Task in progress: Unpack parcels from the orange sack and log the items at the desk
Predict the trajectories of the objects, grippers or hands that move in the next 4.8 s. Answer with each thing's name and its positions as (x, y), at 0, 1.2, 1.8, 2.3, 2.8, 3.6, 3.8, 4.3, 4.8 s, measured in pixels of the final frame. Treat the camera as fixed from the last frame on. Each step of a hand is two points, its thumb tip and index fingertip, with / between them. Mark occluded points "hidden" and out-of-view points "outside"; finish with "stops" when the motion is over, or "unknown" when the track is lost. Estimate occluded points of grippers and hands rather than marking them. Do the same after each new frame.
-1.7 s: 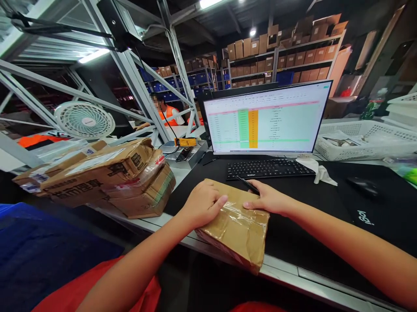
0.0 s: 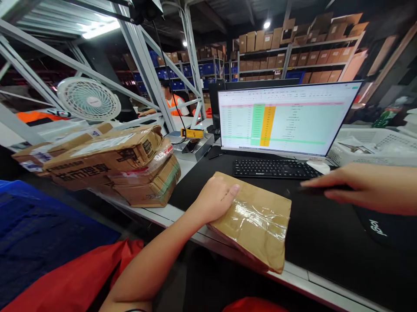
taped brown cardboard box: (251, 221) (239, 208) (248, 211) (231, 213) (238, 211) (256, 208) (255, 207) (233, 215) (241, 223)
black utility knife: (313, 190) (266, 175) (290, 175) (298, 198) (319, 173) (296, 222) (293, 202) (304, 191) (331, 208)
right hand: (319, 182)/(306, 175) (258, 181)/(256, 180) (272, 182)/(265, 177) (269, 218)/(259, 199) (306, 169)/(287, 165) (300, 226)/(294, 227) (297, 202)/(292, 203) (309, 191)/(315, 191) (236, 223)/(243, 226)

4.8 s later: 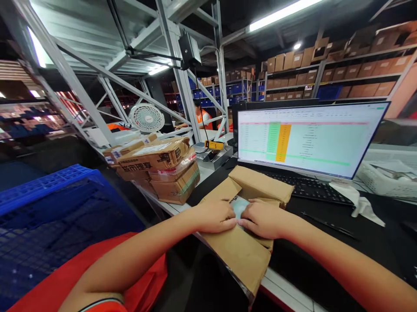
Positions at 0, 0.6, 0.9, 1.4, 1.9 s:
taped brown cardboard box: (241, 225) (243, 227) (240, 225) (234, 229) (251, 248)
white and pale blue product box: (239, 208) (239, 208) (239, 208) (243, 230) (242, 259)
left hand: (239, 225)/(233, 225) (213, 216)/(209, 186) (218, 225)/(220, 206) (216, 233)/(215, 223) (211, 221)/(214, 228)
right hand: (236, 223)/(243, 229) (297, 244)/(291, 247) (235, 215)/(222, 210) (219, 230)/(217, 223) (224, 227)/(235, 233)

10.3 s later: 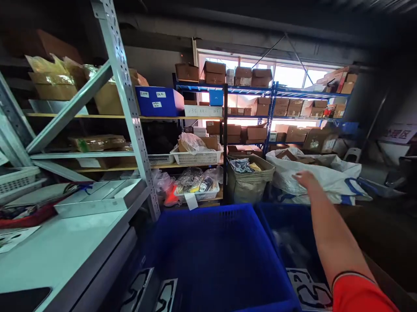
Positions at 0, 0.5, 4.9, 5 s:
right hand: (287, 175)/(291, 171) (139, 260)/(136, 254) unknown

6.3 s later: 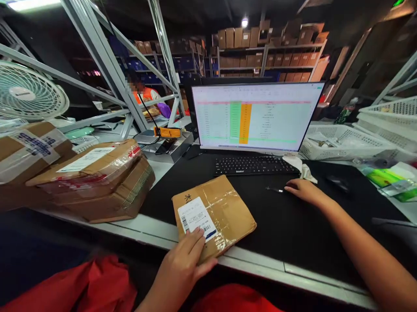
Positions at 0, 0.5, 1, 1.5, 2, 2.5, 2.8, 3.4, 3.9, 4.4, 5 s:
black utility knife: (281, 191) (278, 199) (239, 264) (292, 228) (214, 230) (219, 157) (225, 197) (226, 196) (213, 229) (237, 176) (217, 215)
cardboard parcel with white shipping label: (214, 217) (214, 215) (211, 216) (208, 220) (202, 219) (207, 259) (212, 253) (212, 251) (210, 251) (211, 257) (210, 253)
left hand: (212, 257)/(207, 238) (208, 260)/(206, 239) (203, 263)/(209, 248) (194, 256)/(198, 256) (170, 252)/(181, 242) (158, 271)/(170, 257) (162, 267)/(177, 239) (168, 244)/(175, 240) (166, 242)/(175, 234) (163, 249)/(175, 238) (166, 245)/(176, 236)
right hand: (288, 188)/(287, 186) (282, 208)/(279, 199) (264, 269)/(244, 255) (307, 241)/(296, 221) (229, 219)/(216, 220) (223, 158)/(222, 156) (222, 228)/(223, 192) (220, 224)/(223, 189) (220, 226)/(226, 222) (238, 178)/(248, 173) (221, 211)/(231, 203)

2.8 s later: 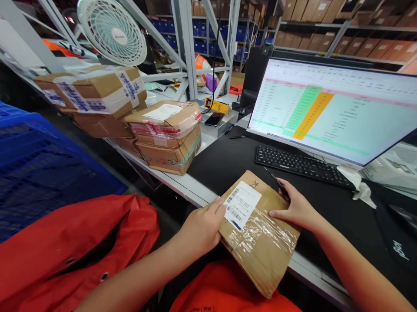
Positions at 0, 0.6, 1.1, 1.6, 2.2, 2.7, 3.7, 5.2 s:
black utility knife: (279, 185) (278, 185) (266, 210) (295, 170) (270, 201) (307, 176) (312, 204) (303, 195)
cardboard parcel with white shipping label: (259, 231) (259, 229) (263, 228) (265, 234) (262, 230) (260, 230) (253, 219) (260, 218)
left hand: (213, 223)/(228, 206) (225, 207)/(227, 206) (223, 205)/(231, 201) (222, 210)/(232, 205) (223, 207)/(230, 203) (223, 204)/(227, 199) (209, 171)/(212, 175) (265, 220)/(238, 210)
right hand: (269, 212)/(273, 181) (266, 208)/(272, 178) (275, 211)/(277, 209) (298, 172)/(309, 170) (276, 198)/(285, 194) (308, 176)/(321, 181) (298, 229)/(287, 213) (313, 197)/(314, 193)

